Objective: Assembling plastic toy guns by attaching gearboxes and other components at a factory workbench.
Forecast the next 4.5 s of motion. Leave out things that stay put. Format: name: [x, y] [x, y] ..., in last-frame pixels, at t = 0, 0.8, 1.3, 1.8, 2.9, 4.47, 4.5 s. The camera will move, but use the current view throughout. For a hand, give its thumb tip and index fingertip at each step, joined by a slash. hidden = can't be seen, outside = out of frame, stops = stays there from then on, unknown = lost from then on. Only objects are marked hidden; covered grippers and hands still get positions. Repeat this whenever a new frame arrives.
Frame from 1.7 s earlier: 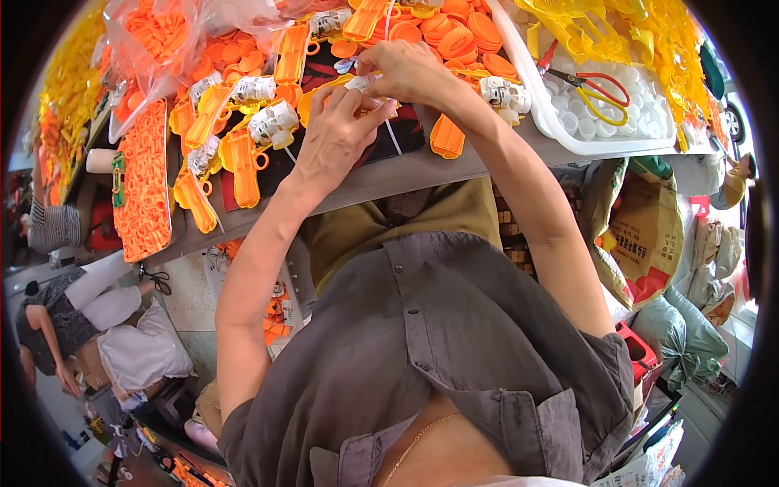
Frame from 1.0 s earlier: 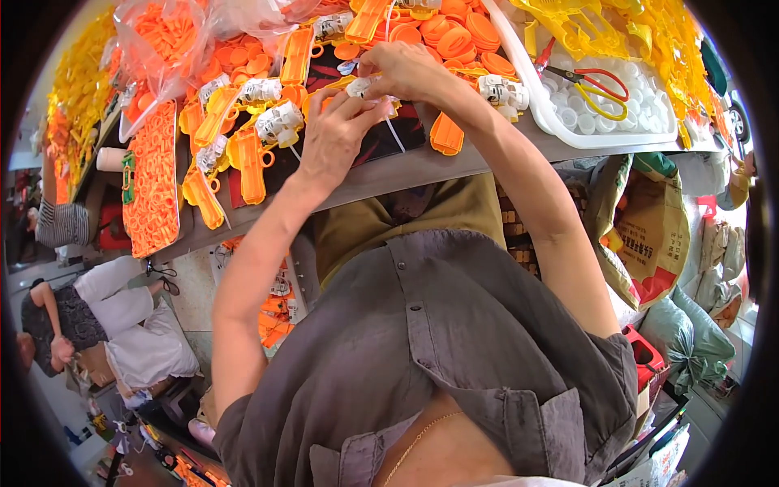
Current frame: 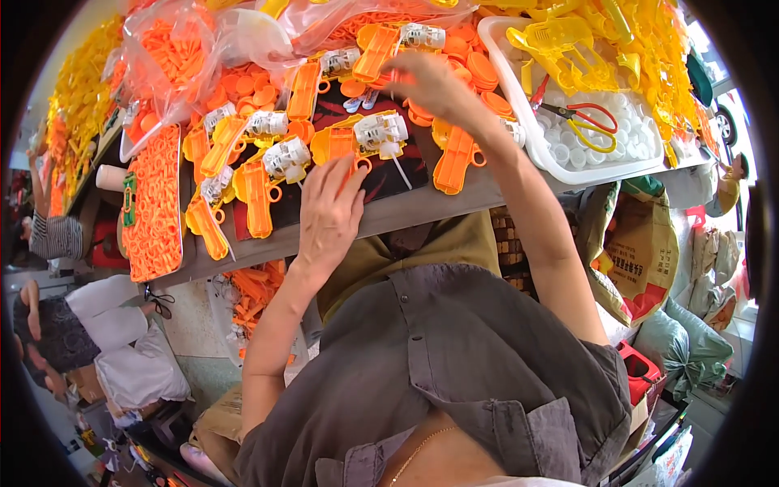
orange and yellow toy gun with gearbox: [355, 138] [358, 135] [403, 60] [399, 47] stops
orange and yellow toy gun with gearbox: [391, 45] [386, 40] [393, 22] [356, 131] [385, 127] [355, 124] [354, 124]
white plastic cap: [389, 149] [389, 149] [441, 70] [438, 58] stops
left hand: [361, 191]/[363, 166] [362, 193]/[371, 163] [393, 110]/[407, 80] [398, 176]/[392, 142] [332, 204]/[363, 171] [386, 139]/[383, 128] [386, 140]/[383, 130]
right hand: [398, 88]/[389, 67] [415, 47]/[404, 8] [411, 44]/[397, 15] [374, 145]/[372, 107] [436, 135]/[459, 104] [429, 124]/[407, 110] [428, 124]/[407, 111]

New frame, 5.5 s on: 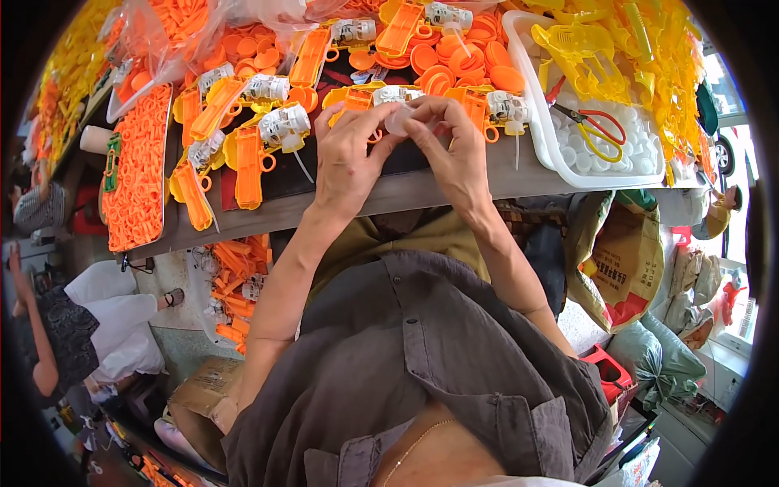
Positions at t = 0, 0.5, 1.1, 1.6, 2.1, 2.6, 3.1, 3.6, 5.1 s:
orange and yellow toy gun with gearbox: [368, 100] [370, 106] [366, 106] [369, 105] [366, 99] [364, 96] [367, 98] [373, 102] [385, 114]
white plastic cap: [398, 121] [381, 133] [395, 143] [383, 145] [405, 125] [405, 121] [404, 124] [402, 126] [427, 115]
left hand: [400, 138]/[397, 112] [380, 145]/[381, 117] [390, 153]/[396, 131] [381, 162]/[386, 133] [389, 132]/[405, 117] [382, 132]/[414, 122] [382, 132]/[381, 109] [380, 136]/[385, 119] [312, 123]/[302, 101]
right hand: [402, 135]/[410, 107] [404, 157]/[410, 148] [400, 107]/[403, 84] [395, 105]/[397, 83] [395, 103]/[394, 90] [395, 108]/[392, 90] [392, 107]/[389, 89] [400, 130]/[412, 110] [627, 159]/[630, 160]

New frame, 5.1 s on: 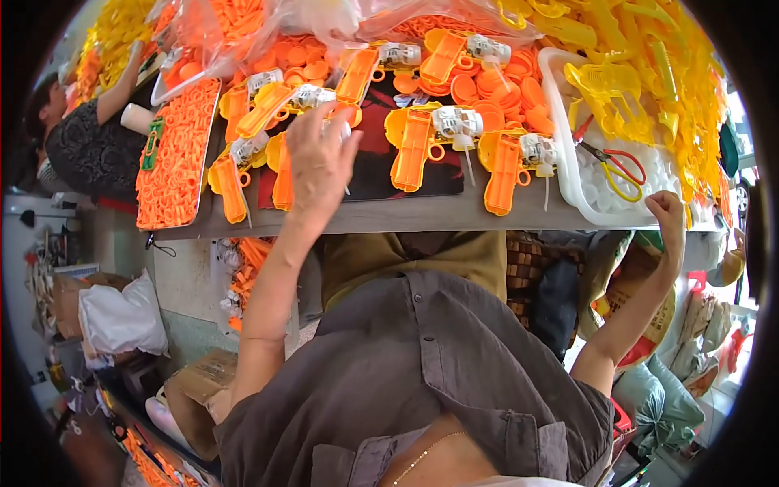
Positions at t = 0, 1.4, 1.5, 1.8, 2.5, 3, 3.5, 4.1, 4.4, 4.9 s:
white plastic cap: hidden [606, 132] [586, 124] [436, 81] [425, 71] [419, 70] [414, 70] [395, 83] [394, 86] [387, 74]
left hand: [356, 135]/[349, 113] [371, 90]/[376, 85] [371, 90]/[375, 85] [383, 67]/[386, 57] [398, 66]/[401, 60] [398, 69]/[398, 64] [408, 75]/[404, 63] [401, 94]/[401, 71] [395, 95]/[397, 70] [386, 82]/[387, 64]
right hand: [647, 200]/[651, 201] [621, 139]/[620, 124] [595, 126]/[592, 110] [453, 74]/[436, 68] [434, 64]/[423, 55] [423, 68]/[419, 56] [415, 72]/[418, 55] [396, 84]/[402, 76] [396, 84]/[403, 78] [402, 87]/[410, 82]

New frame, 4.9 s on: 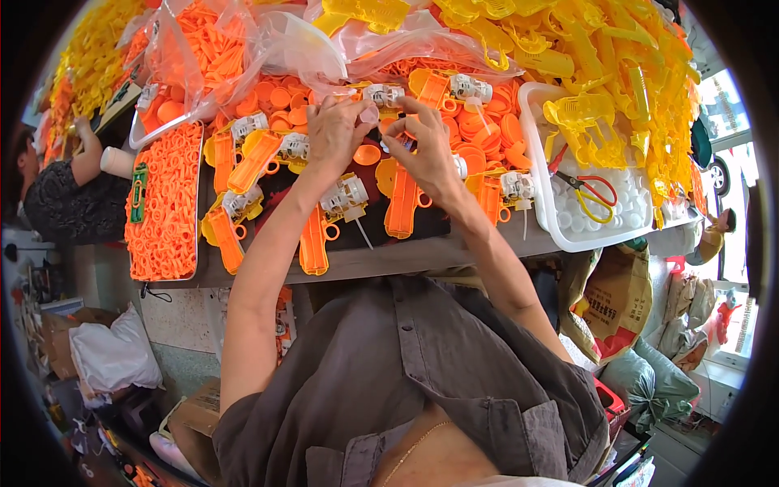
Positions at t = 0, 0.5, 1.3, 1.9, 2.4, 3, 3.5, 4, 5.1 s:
orange and yellow toy gun with gearbox: [268, 155] [268, 155] [268, 155] [268, 155] [268, 155] [268, 155] [273, 152] [317, 131] [367, 134]
white plastic cap: [369, 114] [368, 123] [391, 102] [387, 104] [388, 116] stops
left hand: [369, 125]/[369, 106] [372, 126]/[368, 114] [377, 116]/[391, 106] [377, 118]/[388, 107] [355, 118]/[369, 102] [330, 114]/[343, 94] [263, 172]/[253, 139] [302, 159]/[296, 132] [315, 171]/[321, 146]
right hand: [387, 135]/[396, 130] [379, 97]/[392, 84] [384, 99]/[382, 80] [381, 97]/[382, 81] [378, 98]/[384, 89] [377, 96]/[384, 88] [373, 138]/[377, 135] [403, 130]/[408, 122] [564, 223]/[568, 219]

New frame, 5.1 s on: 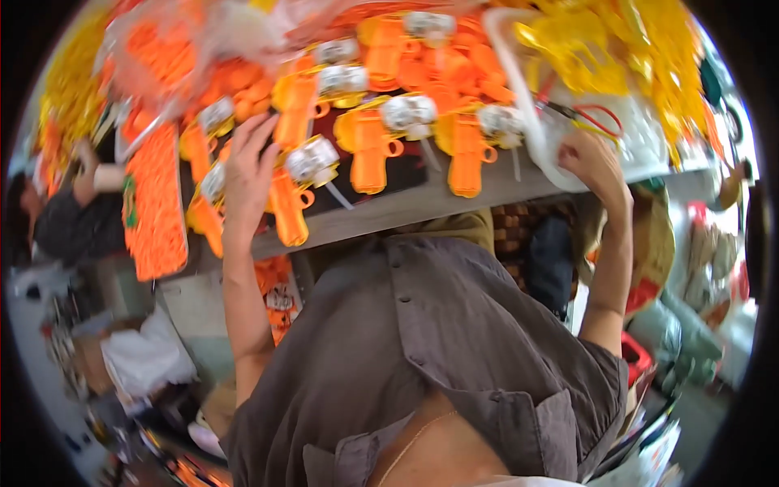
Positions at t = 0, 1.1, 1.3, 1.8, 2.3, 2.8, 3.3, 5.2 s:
orange and yellow toy gun with gearbox: [312, 96] [319, 87] [304, 86] [126, 235] [140, 236] stops
white plastic cap: hidden [479, 133] [465, 141] [403, 158] [348, 178] [268, 197] [240, 183] [228, 217]
left hand: [273, 145]/[274, 120] [316, 115]/[290, 69] [299, 118]/[276, 73] [153, 245]/[118, 244] [195, 261]/[178, 253] [239, 244]/[238, 237] [230, 197]/[220, 194] [234, 222]/[221, 209]
right hand: [563, 159]/[568, 154] [488, 133]/[489, 134] [476, 140]/[477, 141] [413, 154]/[417, 156] [358, 171]/[362, 176] [273, 183]/[264, 184] [243, 171]/[237, 172] [220, 186]/[222, 165]

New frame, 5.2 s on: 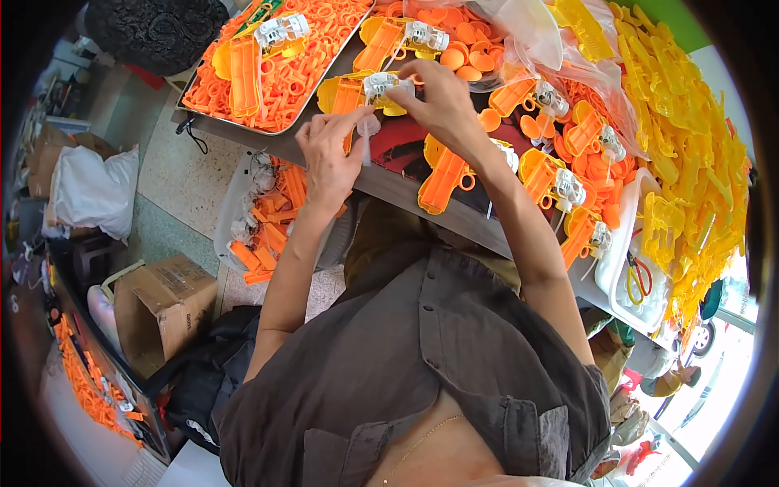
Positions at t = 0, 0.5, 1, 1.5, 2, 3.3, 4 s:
orange and yellow toy gun with gearbox: [360, 94] [354, 100] [352, 104] [349, 102] [351, 102] [384, 85] [399, 42]
orange and yellow toy gun with gearbox: [397, 39] [397, 39] [397, 39] [397, 39] [397, 39] [393, 26] [350, 119]
white plastic cap: [368, 125] [378, 121] [391, 122] [393, 122] [385, 126] [412, 104] hidden
left hand: [364, 134]/[367, 111] [372, 133]/[375, 113] [369, 139]/[389, 124] [373, 138]/[396, 125] [361, 131]/[364, 114] [363, 127]/[381, 98] [329, 208]/[345, 190]
right hand: [391, 94]/[403, 79] [384, 104]/[384, 80] [386, 112]/[379, 87] [387, 106]/[376, 87] [380, 112]/[377, 88] [413, 43]/[425, 18] [358, 134]/[364, 89]

